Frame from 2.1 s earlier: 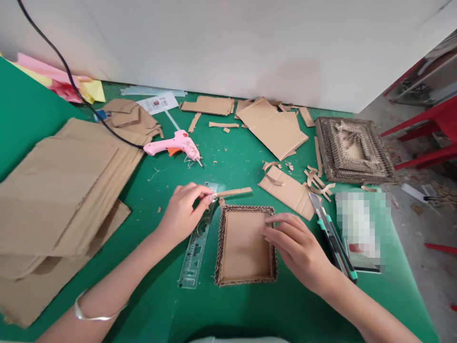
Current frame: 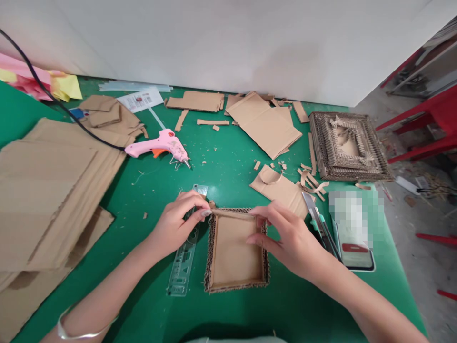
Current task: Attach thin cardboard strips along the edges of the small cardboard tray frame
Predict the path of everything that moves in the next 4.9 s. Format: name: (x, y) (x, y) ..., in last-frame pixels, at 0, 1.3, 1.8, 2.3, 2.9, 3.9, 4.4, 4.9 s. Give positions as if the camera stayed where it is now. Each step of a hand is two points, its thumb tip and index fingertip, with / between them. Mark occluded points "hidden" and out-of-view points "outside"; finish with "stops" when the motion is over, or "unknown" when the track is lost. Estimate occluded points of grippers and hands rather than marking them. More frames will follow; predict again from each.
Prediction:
thin cardboard strip: (232, 214) (230, 218) (231, 222) (220, 195) (216, 194) (223, 207) stops
left hand: (207, 207)/(208, 215) (204, 207)/(205, 213) (207, 210)/(208, 217) (195, 196)/(196, 202) (215, 214)/(214, 201) (243, 271)/(238, 281) (220, 209)/(227, 197) (227, 222)/(229, 212)
right hand: (252, 234)/(251, 218) (265, 226)/(259, 238) (256, 230)/(259, 240) (276, 221)/(262, 229) (271, 231)/(254, 232) (248, 249)/(236, 225) (276, 217)/(257, 192) (265, 223)/(259, 221)

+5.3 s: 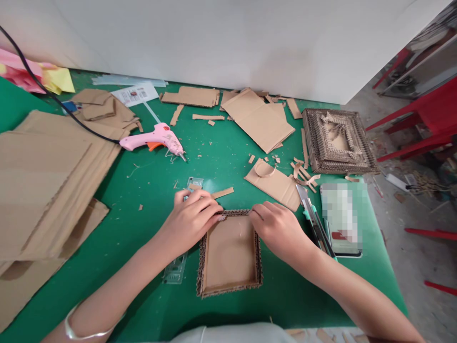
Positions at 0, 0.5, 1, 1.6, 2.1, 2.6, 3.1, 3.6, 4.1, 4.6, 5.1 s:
small square cardboard tray: (229, 252) (230, 257) (230, 258) (228, 257) (228, 257) (227, 255) (229, 253) (231, 255) (231, 257) (232, 258) (231, 243)
left hand: (221, 213)/(223, 212) (221, 216)/(218, 215) (222, 218)/(216, 217) (220, 216)/(218, 216) (222, 218)/(220, 218) (219, 215)/(221, 214) (220, 216)/(226, 218) (221, 214)/(226, 217) (223, 216)/(224, 220) (208, 205)/(206, 200) (202, 200)/(198, 204)
right hand: (258, 217)/(256, 224) (259, 219)/(256, 227) (259, 220)/(256, 229) (258, 220)/(256, 229) (251, 222)/(244, 212) (253, 218)/(253, 222) (256, 217)/(254, 221) (255, 218)/(254, 223) (256, 219)/(253, 224) (258, 219)/(262, 226) (259, 210)/(261, 215)

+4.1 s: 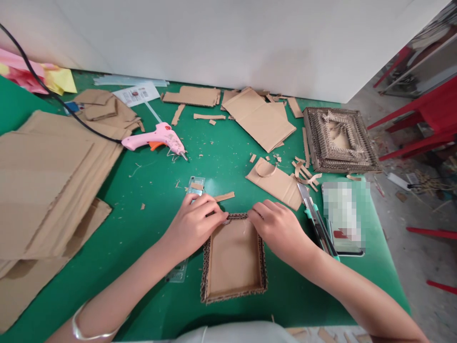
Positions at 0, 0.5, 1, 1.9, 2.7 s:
small square cardboard tray: (233, 256) (234, 256) (233, 241) stops
thin cardboard strip: (218, 197) (218, 198) (213, 192) (231, 225) (211, 206)
left hand: (225, 215)/(226, 219) (210, 204)/(208, 199) (204, 199)/(200, 203) (218, 219)/(221, 222) (201, 206)/(203, 207)
right hand: (257, 218)/(255, 223) (260, 218)/(264, 225) (260, 209)/(263, 214) (244, 228)/(234, 221) (337, 210)/(370, 202)

